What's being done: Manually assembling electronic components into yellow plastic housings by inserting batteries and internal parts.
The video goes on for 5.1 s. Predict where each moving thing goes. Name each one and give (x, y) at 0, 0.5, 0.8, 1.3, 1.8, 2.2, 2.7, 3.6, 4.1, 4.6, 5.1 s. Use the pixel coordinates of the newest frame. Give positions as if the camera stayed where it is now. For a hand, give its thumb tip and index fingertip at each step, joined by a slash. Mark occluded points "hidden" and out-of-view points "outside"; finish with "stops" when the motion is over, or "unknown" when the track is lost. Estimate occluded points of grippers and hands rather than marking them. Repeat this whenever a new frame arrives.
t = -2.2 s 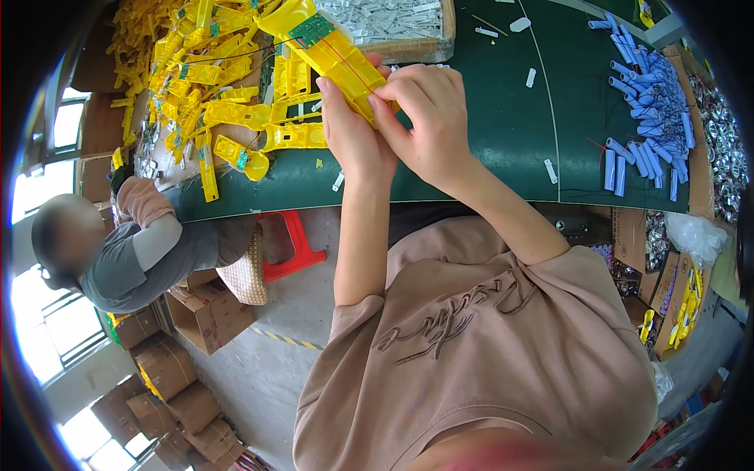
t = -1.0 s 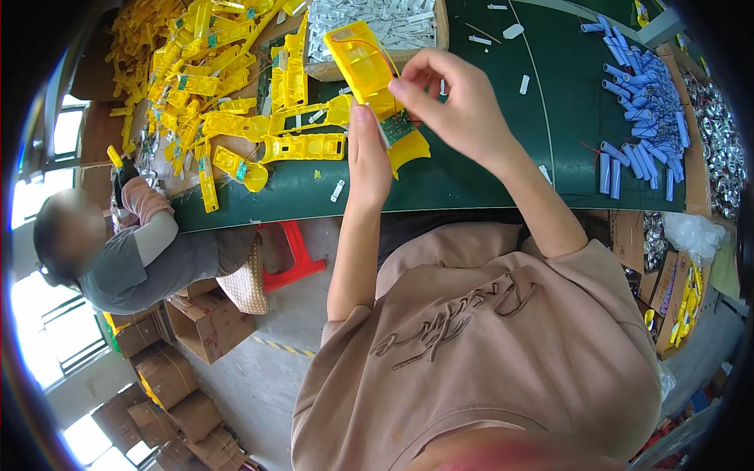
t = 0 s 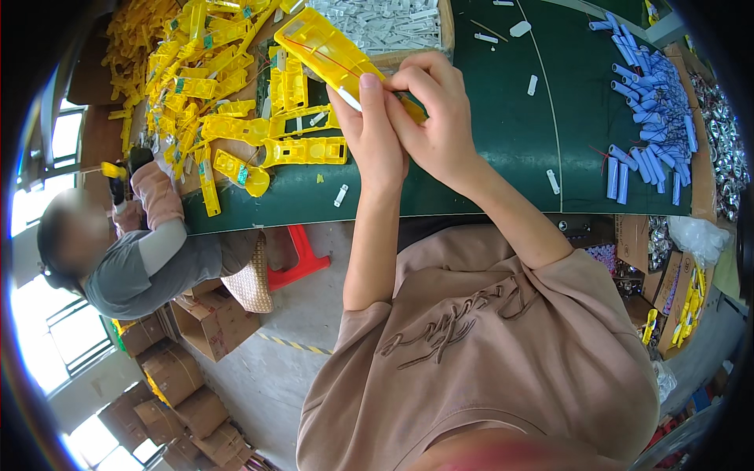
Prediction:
yellow housing with circuit board: (342, 65) (376, 48) (394, 66) (418, 62) (425, 78) (424, 82) (421, 91) (415, 94) (417, 101) (402, 114) (411, 113)
blue battery with wires: hidden hidden hidden (574, 48) (432, 70) (426, 69) (425, 78) (424, 85) (422, 88) (398, 97) (409, 100)
left hand: (357, 79)/(354, 60) (391, 71)/(384, 48) (401, 80)/(399, 62) (432, 87)/(429, 66) (443, 109)/(428, 86) (441, 104)/(428, 93) (438, 111)/(428, 102) (438, 123)/(420, 113) (436, 123)/(425, 114) (404, 129)/(407, 114) (417, 133)/(417, 117)
right hand: (383, 98)/(394, 92) (435, 94)/(430, 77) (603, 85)/(599, 76) (577, 56)/(581, 50) (432, 68)/(453, 76) (427, 64)/(436, 75) (423, 72)/(434, 81) (429, 76)/(435, 88) (419, 85)/(432, 98) (609, 75)/(608, 64) (476, 15)/(468, 4)

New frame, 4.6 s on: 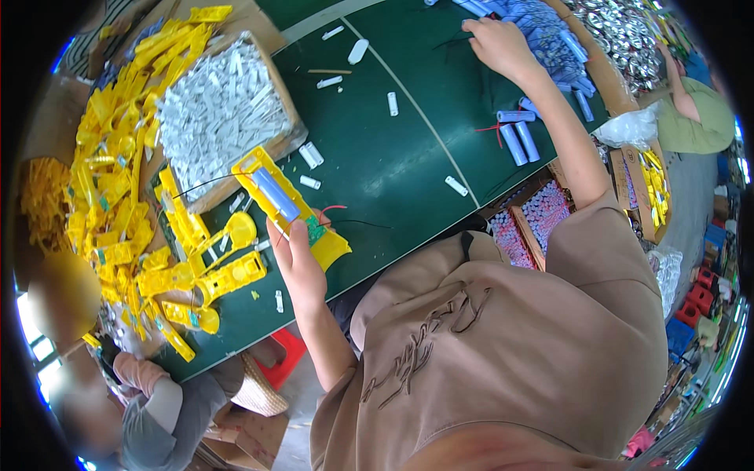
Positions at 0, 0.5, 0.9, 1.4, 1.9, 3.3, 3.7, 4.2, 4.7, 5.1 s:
yellow housing with circuit board: (286, 206) (296, 200) (297, 209) (293, 216) (304, 221) (290, 215) (290, 55) outside outside outside
blue battery with wires: (275, 193) (285, 190) (279, 201) (275, 217) (290, 235) (277, 210) (289, 30) outside hidden hidden
small white plastic insert: hidden hidden hidden (240, 195) (257, 207) (238, 171) hidden hidden hidden hidden
yellow housing with circuit board: hidden hidden hidden hidden hidden hidden hidden (117, 254) (87, 291) (163, 370)
left hand: (294, 221)/(291, 202) (307, 218)/(301, 201) (298, 228)/(293, 211) (300, 248)/(289, 224) (318, 271)/(302, 246) (302, 246)/(292, 219) (284, 124)/(226, 114) (132, 237)/(121, 266) (98, 317)/(78, 336) (156, 434)/(87, 387)
right hand: (465, 39)/(460, 28) (309, 63)/(297, 56) (257, 94)/(256, 89) (252, 187)/(239, 181) (266, 204)/(235, 189) (246, 165)/(238, 164) (285, 21)/(274, 34) outside outside (260, 335)/(192, 302)

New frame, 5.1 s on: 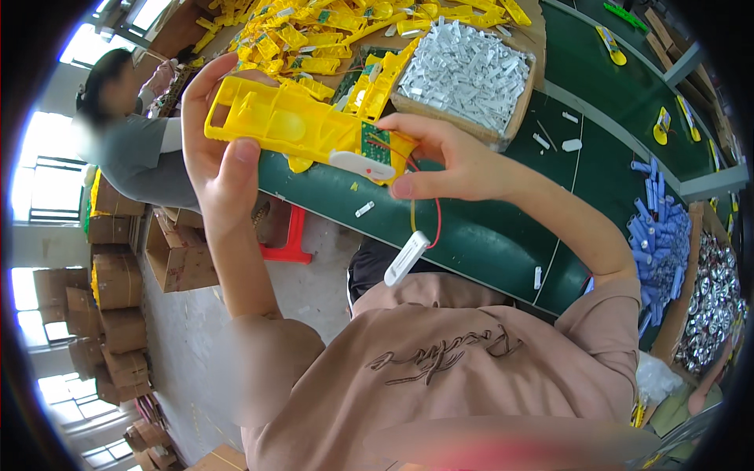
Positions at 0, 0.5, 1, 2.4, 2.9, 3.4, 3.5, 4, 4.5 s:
yellow housing with circuit board: (309, 127) (253, 134) (311, 124) (420, 195) (416, 195) (414, 188) (418, 191) (396, 174) (404, 147)
left hand: (247, 138)/(225, 56) (258, 180)/(268, 86) (291, 142)/(329, 112) (388, 204)/(420, 177) (385, 212)/(418, 181) (385, 199)/(402, 163) (382, 201)/(399, 162) (374, 187)/(389, 154) (398, 169)/(406, 146)
right hand: (393, 197)/(365, 132) (409, 253)/(394, 236) (542, 166)/(466, 109) (429, 202)/(419, 181) (415, 184)/(407, 184) (413, 167)/(401, 166) (419, 169)/(405, 168) (425, 183)/(404, 178) (414, 167)/(421, 165)

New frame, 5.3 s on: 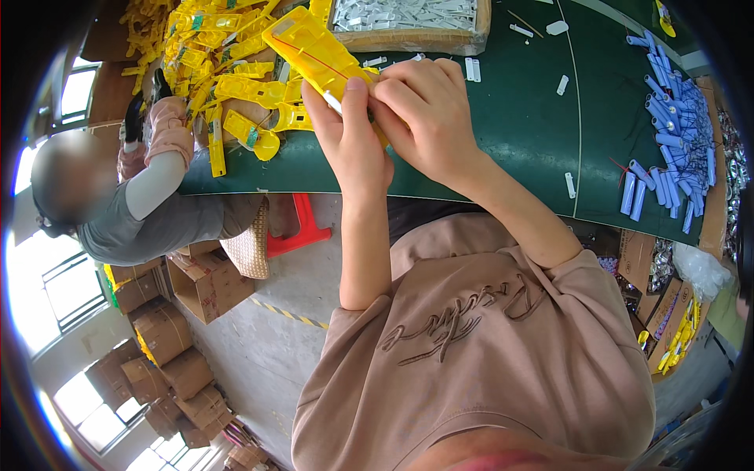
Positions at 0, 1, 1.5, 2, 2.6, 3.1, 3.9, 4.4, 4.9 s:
yellow housing with circuit board: (324, 65) (326, 56) (318, 65) (351, 38) (409, 63) (407, 62) (422, 76) (426, 85) (360, 97)
blue battery with wires: hidden hidden hidden hidden hidden (592, 49) (432, 69) (430, 71) (352, 88)
left hand: (354, 80)/(328, 60) (383, 89)/(331, 59) (354, 82)/(328, 59) (367, 63)/(339, 45) (421, 83)/(411, 50) (426, 92)/(413, 61) (445, 105)/(429, 77) (443, 107)/(435, 80) (365, 114)/(362, 87)
right hand: (374, 106)/(380, 97) (372, 84)/(376, 77) (358, 98)/(367, 92) (404, 83)/(396, 71) (653, 104)/(652, 96) (604, 36)/(591, 19) (426, 38)/(422, 27) (424, 33)/(427, 9) outside

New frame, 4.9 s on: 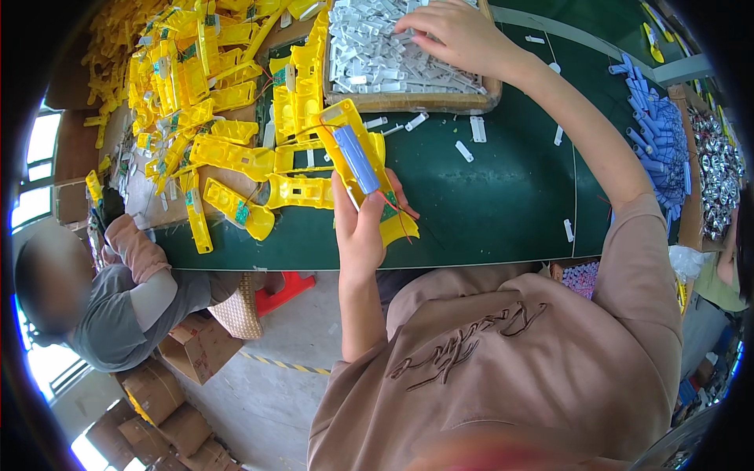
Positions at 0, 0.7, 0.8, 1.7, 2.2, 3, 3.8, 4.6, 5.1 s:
yellow housing with circuit board: (366, 168) (374, 159) (385, 159) (393, 177) (427, 199) (509, 127) (609, 35) hidden hidden
blue battery with wires: (357, 159) (372, 153) (387, 155) (411, 189) (429, 195) (516, 125) hidden hidden hidden
small white plastic insert: hidden (427, 72) (427, 91) (397, 142) (416, 133) (516, 69) hidden hidden hidden
empty yellow housing shell: (306, 92) (306, 92) (306, 92) (306, 92) (306, 92) hidden (280, 117) (395, 140) (387, 148)
left hand: (377, 190)/(366, 155) (394, 187)/(380, 150) (408, 191)/(390, 151) (424, 223)/(383, 179) (437, 238)/(423, 185) (518, 162)/(471, 91) (302, 150)/(276, 134) (359, 206)/(326, 125) (360, 217)/(289, 112)
right hand: (420, 41)/(410, 25) (436, 62)/(422, 67) (438, 80)/(421, 89) (418, 134)/(430, 140) (428, 131)/(432, 119) (525, 134)/(507, 98) (598, 23)/(603, 27) (628, 124)/(625, 59) (461, 204)/(461, 130)

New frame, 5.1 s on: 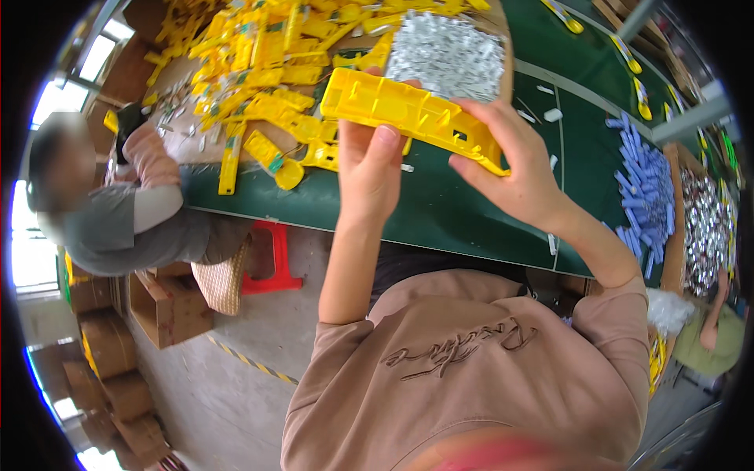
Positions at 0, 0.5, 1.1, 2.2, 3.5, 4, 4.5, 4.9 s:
empty yellow housing shell: (412, 115) (309, 160) (207, 163) (207, 171) hidden hidden hidden hidden
yellow housing with circuit board: hidden (338, 92) (341, 65) (360, 58) (344, 83) stops
yellow cover shell: (323, 157) (323, 157) (323, 157) (194, 88) hidden hidden hidden hidden
yellow open frame: (364, 138) (364, 138) (364, 138) (364, 138) (373, 26) outside (608, 52) (598, 41)
left hand: (388, 128)/(359, 74) (281, 140)/(282, 133) (180, 153)/(185, 157) (207, 112)/(198, 113) (364, 65)/(340, 35) (389, 35)/(369, 11) (305, 85)/(294, 75) (313, 76)/(303, 70)
right hand: (455, 164)/(461, 107) (338, 98)/(341, 87) (353, 89)/(342, 76) (373, 83)/(366, 72) (409, 17)/(392, 9) outside (614, 64)/(610, 64) (592, 48)/(590, 47)

